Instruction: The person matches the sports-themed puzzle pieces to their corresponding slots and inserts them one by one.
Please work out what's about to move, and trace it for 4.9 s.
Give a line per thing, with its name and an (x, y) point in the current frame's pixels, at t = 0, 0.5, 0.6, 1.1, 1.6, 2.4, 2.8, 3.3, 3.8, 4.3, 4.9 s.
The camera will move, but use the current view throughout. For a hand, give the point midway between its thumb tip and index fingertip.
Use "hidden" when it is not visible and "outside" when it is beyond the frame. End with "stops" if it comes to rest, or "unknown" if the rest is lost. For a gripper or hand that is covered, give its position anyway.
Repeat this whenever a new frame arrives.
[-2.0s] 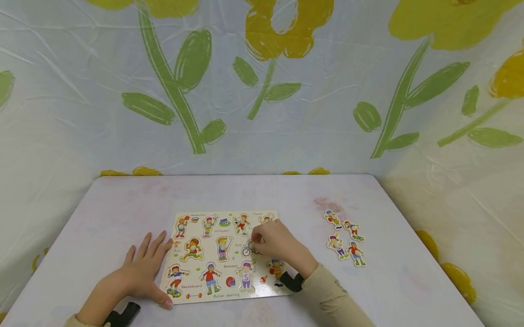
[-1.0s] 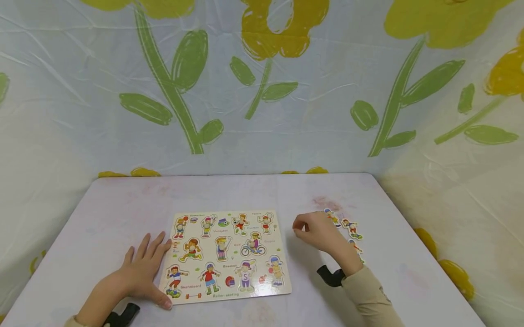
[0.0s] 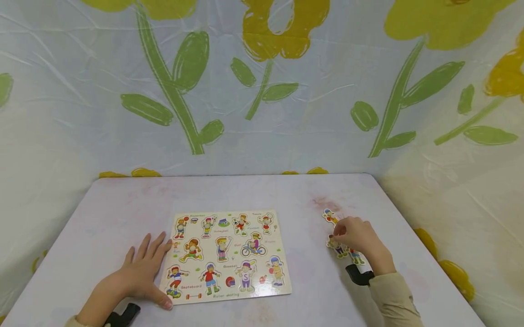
baseball player puzzle piece in purple: (337, 244) (337, 244) (337, 244) (337, 244) (336, 243) (327, 241) (320, 237) (305, 237) (287, 237) (270, 247) (261, 256)
right hand: (342, 239) (342, 244) (343, 244) (343, 244) (342, 244) (333, 241) (326, 237) (312, 236) (293, 237) (275, 247) (268, 258)

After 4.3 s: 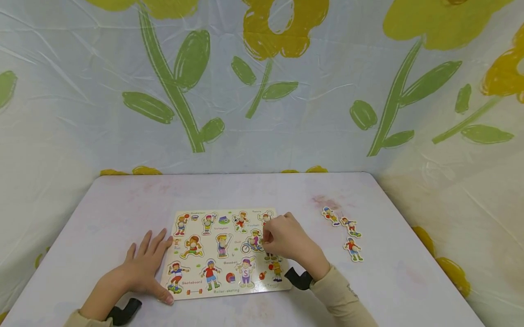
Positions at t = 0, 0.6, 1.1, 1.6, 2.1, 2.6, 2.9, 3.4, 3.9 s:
baseball player puzzle piece in purple: (269, 243) (261, 252) (259, 256) (247, 268) (245, 272) stops
right hand: (275, 244) (268, 254) (266, 257) (257, 264) (253, 270) (253, 270) (253, 271) (257, 266) (273, 257)

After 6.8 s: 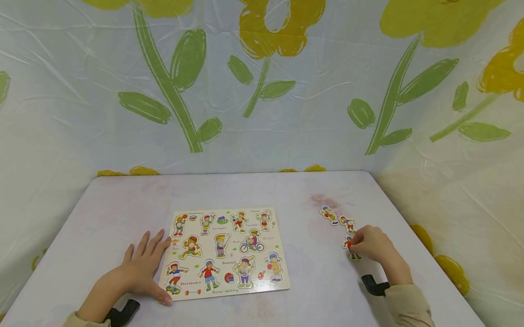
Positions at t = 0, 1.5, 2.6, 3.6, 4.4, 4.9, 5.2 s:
roller skater puzzle piece in red shirt: (351, 247) (347, 242) (325, 231) (297, 224) (268, 219) (256, 221) (246, 225)
right hand: (361, 249) (355, 245) (334, 234) (305, 226) (277, 222) (266, 225) (256, 230)

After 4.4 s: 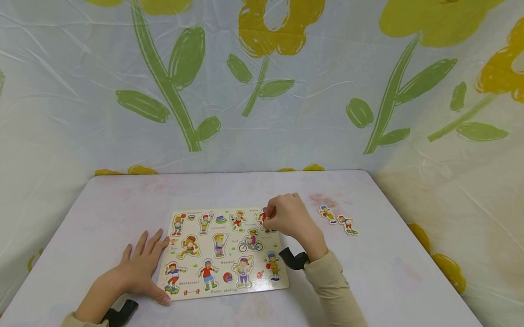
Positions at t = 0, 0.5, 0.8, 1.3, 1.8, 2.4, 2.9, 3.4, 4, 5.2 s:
roller skater puzzle piece in red shirt: (267, 218) (255, 221) (244, 225) (221, 238) (210, 259) (207, 272) stops
right hand: (276, 221) (264, 225) (255, 230) (232, 243) (221, 259) (214, 274) (215, 275) (214, 276) (216, 274) (248, 234)

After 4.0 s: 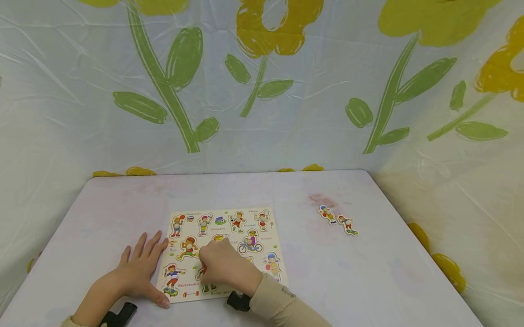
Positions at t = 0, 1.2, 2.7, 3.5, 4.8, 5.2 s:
right hand: (216, 276) (248, 235) (319, 200) (335, 208) (334, 211) (330, 206)

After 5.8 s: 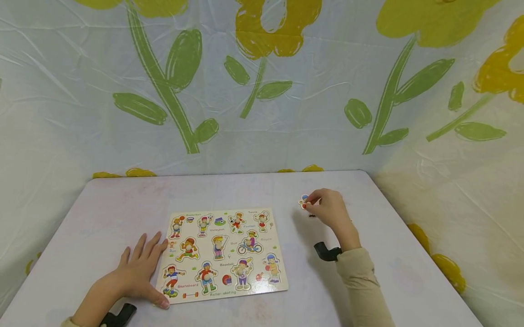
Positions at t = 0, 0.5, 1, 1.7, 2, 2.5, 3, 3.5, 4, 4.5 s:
table tennis player puzzle piece with blue cap: (309, 205) (294, 211) (286, 224) (274, 257) (272, 267) stops
right hand: (316, 205) (302, 209) (294, 223) (285, 255) (281, 262) (280, 264) (281, 266) (281, 267) (279, 264) (289, 249)

